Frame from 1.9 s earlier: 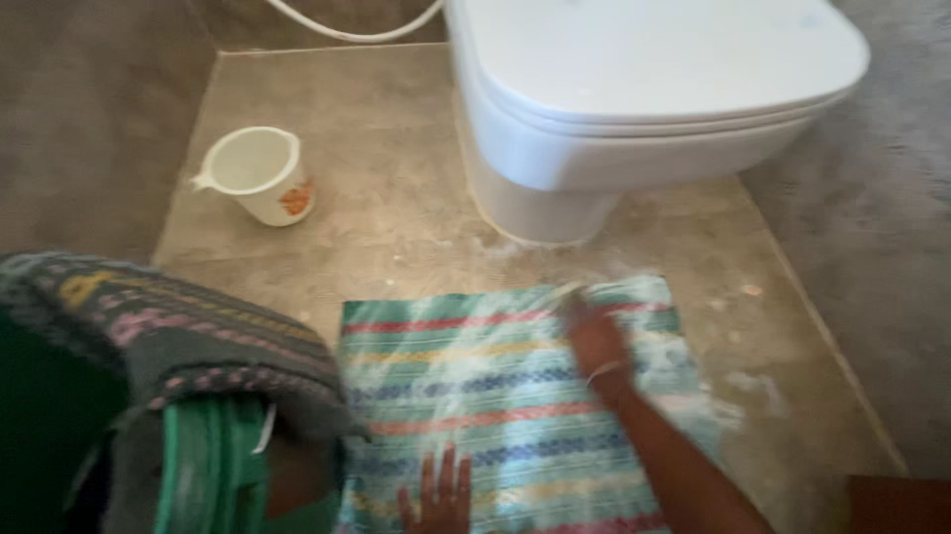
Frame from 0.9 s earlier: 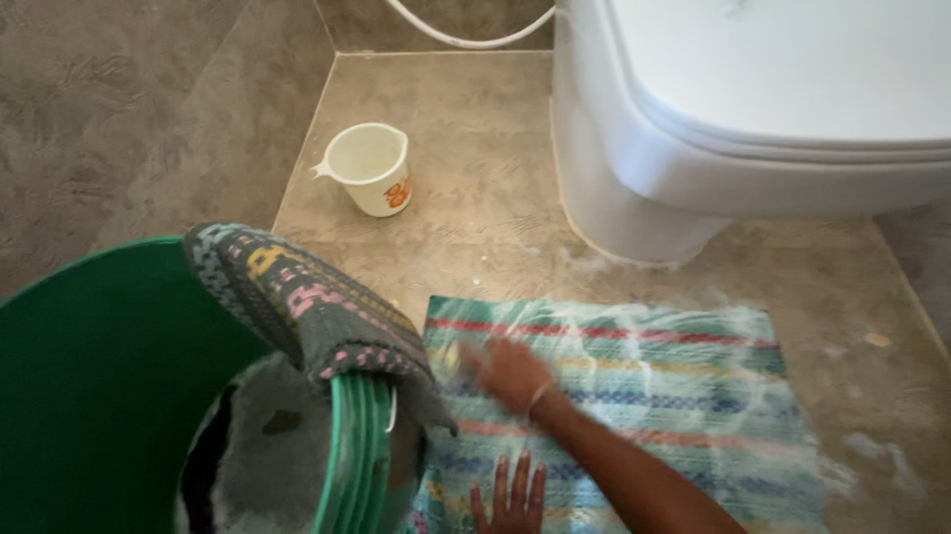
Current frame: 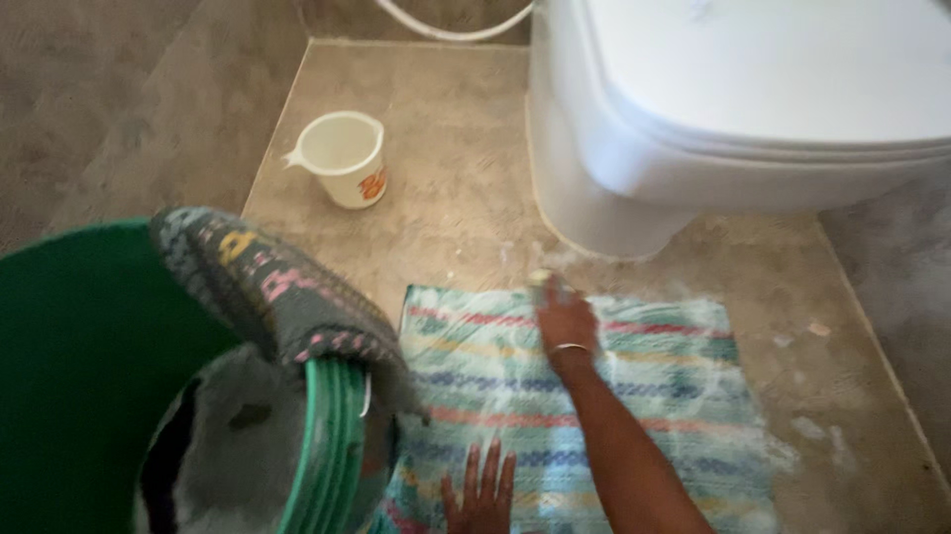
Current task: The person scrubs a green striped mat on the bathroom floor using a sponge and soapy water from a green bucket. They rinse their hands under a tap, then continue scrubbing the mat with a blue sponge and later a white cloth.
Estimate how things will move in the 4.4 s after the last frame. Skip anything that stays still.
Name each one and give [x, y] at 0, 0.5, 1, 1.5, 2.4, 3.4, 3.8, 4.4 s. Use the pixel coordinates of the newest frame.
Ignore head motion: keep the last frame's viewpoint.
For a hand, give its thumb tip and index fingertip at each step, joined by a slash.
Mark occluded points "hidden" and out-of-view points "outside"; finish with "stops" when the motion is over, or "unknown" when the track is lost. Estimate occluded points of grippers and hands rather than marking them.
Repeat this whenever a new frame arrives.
green striped mat: [572, 420] [562, 419] [566, 420] [570, 421] [573, 429] [594, 427] [571, 443] [565, 424]
grey scrub brush with yellow tip: [550, 295] [721, 332] [621, 374] [631, 368] [545, 452] [677, 496] [573, 485] [584, 480]
left hand: [539, 518]/[507, 453] [545, 524]/[509, 451] outside/[509, 452] outside/[509, 452] outside/[513, 454] outside/[491, 480] outside/[499, 494] outside/[501, 489]
right hand: [535, 319]/[542, 307] [693, 347]/[708, 317] [602, 393]/[612, 352] [611, 381]/[631, 349] [556, 463]/[571, 419] [643, 482]/[700, 468] [596, 438]/[615, 421] [728, 443]/[752, 449]

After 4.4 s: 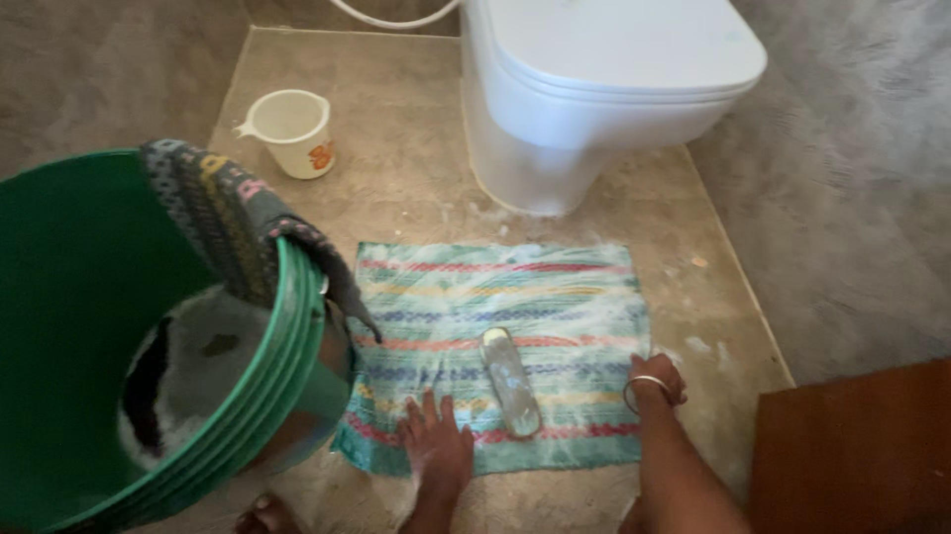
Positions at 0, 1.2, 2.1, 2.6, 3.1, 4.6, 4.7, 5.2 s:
green striped mat: [498, 349] [517, 333] [518, 334] [514, 336] [514, 337] [537, 352] [569, 336] [606, 304]
grey scrub brush with yellow tip: [510, 383] [526, 339] [454, 410] [412, 451] [575, 401] hidden hidden hidden
left hand: [467, 431]/[442, 396] [400, 408]/[401, 379] [409, 369]/[395, 358] [412, 371]/[402, 356] [419, 382]/[401, 362] [466, 364]/[455, 363] [482, 314]/[479, 317] [582, 220]/[545, 220]
right hand: [630, 358]/[650, 362] [529, 349]/[541, 310] [402, 477]/[399, 452] [426, 463]/[430, 438] [561, 422]/[568, 390] [602, 306]/[585, 289] [619, 314]/[609, 290] [578, 275]/[587, 257]

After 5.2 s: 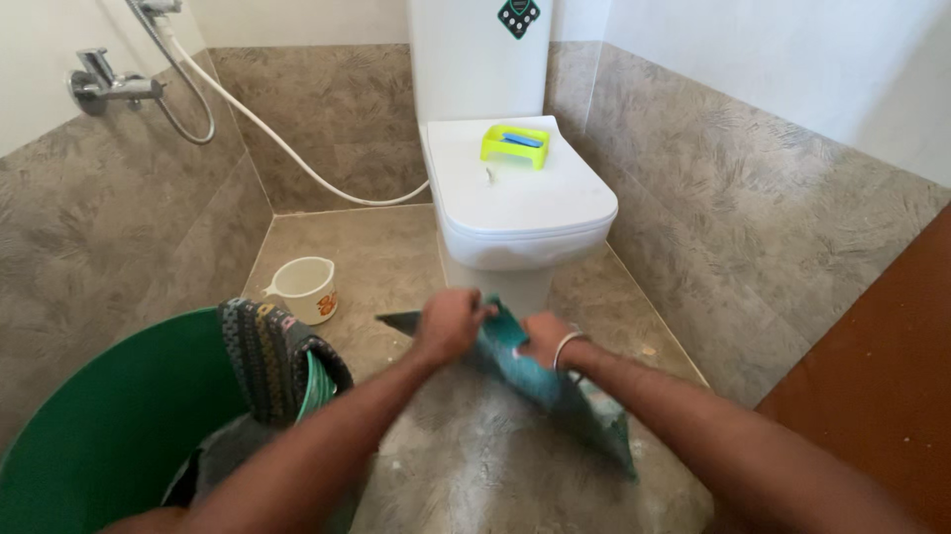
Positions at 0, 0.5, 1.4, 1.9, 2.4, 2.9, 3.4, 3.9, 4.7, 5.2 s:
green striped mat: [535, 371] [503, 306] [470, 300] [545, 311] [545, 352] [534, 326] [520, 370] [526, 332] [500, 418] [500, 418]
left hand: [497, 309]/[476, 313] [479, 168]/[457, 178] [362, 127]/[362, 148] [385, 265]/[376, 286] [395, 272]/[379, 290] [356, 301]/[346, 313] [359, 305]/[348, 323] [351, 304]/[342, 321] [333, 287]/[329, 274] [380, 319]/[382, 304]
right hand: [517, 355]/[523, 342] [565, 350]/[568, 344] [599, 324]/[600, 330] [681, 265]/[682, 259] [696, 255]/[700, 251] [660, 269]/[661, 258] [668, 274]/[673, 270] [665, 271]/[672, 267] [644, 265]/[626, 250] [630, 297]/[626, 289]

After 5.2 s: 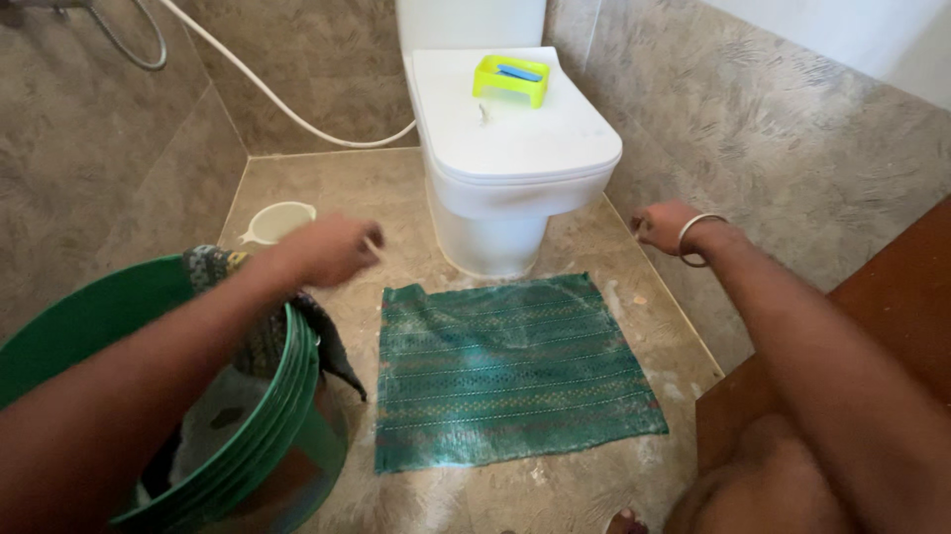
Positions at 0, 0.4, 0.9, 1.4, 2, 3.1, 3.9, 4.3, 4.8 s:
green striped mat: [508, 371] [508, 371] [508, 371] [505, 366] [496, 381] [337, 324] stops
left hand: [374, 265]/[376, 249] [398, 348]/[412, 326] [400, 385]/[397, 377] [389, 443]/[350, 438] [389, 450]/[364, 436] [299, 230]/[301, 226] [295, 246]/[298, 242] [309, 231]/[310, 224] [251, 130]/[254, 120]
right hand: [640, 238]/[636, 229] [629, 247]/[623, 236] [583, 291]/[575, 278] [608, 274]/[603, 259] [611, 278]/[607, 263] [640, 259]/[638, 252] [635, 268]/[630, 255] [644, 268]/[638, 256] unknown

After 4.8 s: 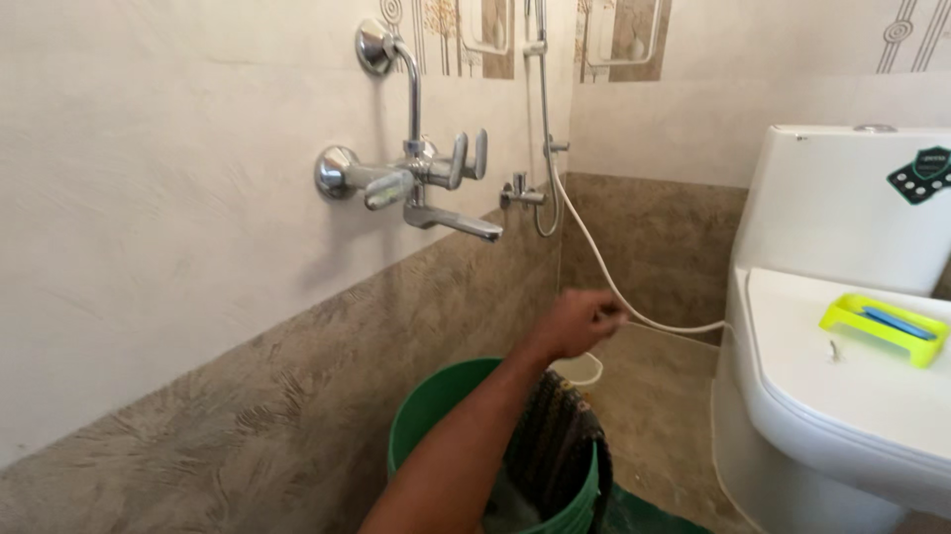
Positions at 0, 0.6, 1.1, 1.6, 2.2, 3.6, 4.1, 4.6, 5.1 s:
chrome tap lever: [456, 160] [456, 162] [462, 169] [441, 179] stops
left hand: [619, 323]/[620, 315] [460, 147]/[465, 136] [464, 150]/[469, 148] [477, 179]/[475, 193] [492, 340]/[502, 346] [683, 348]/[710, 360] [653, 459]/[652, 468] [471, 380]/[473, 377] [470, 357]/[478, 364]

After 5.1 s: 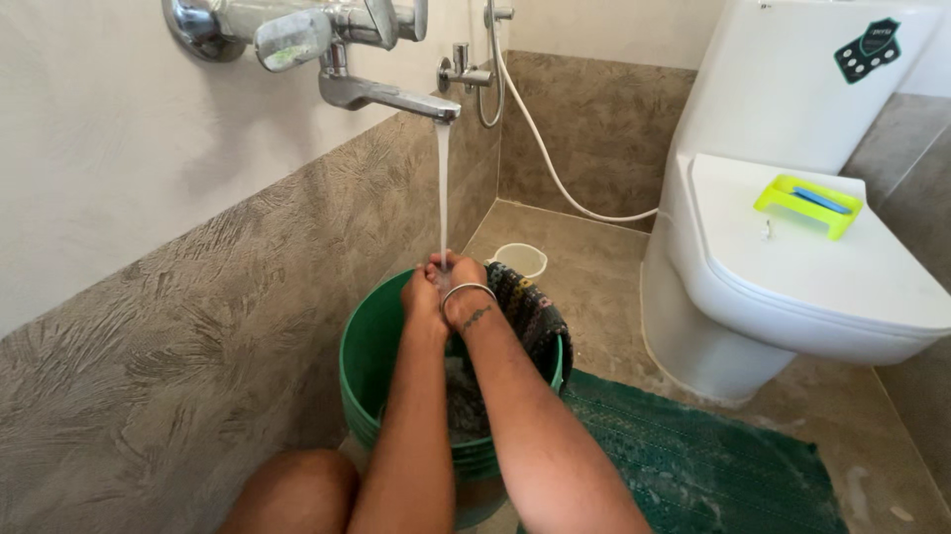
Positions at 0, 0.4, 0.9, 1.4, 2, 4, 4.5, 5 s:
chrome tap lever: [382, 21] [382, 21] hidden hidden hidden [362, 11] [369, 5] [374, 4]
left hand: [421, 267]/[431, 273] [445, 231]/[459, 232] [706, 400]/[695, 401] [495, 282]/[507, 280] [414, 270]/[420, 275] [362, 8]/outside outside outside
right hand: [448, 252]/[438, 259] [464, 220]/[456, 229] [761, 409]/[755, 399] [603, 326]/[593, 334] [435, 254]/[425, 261] unknown

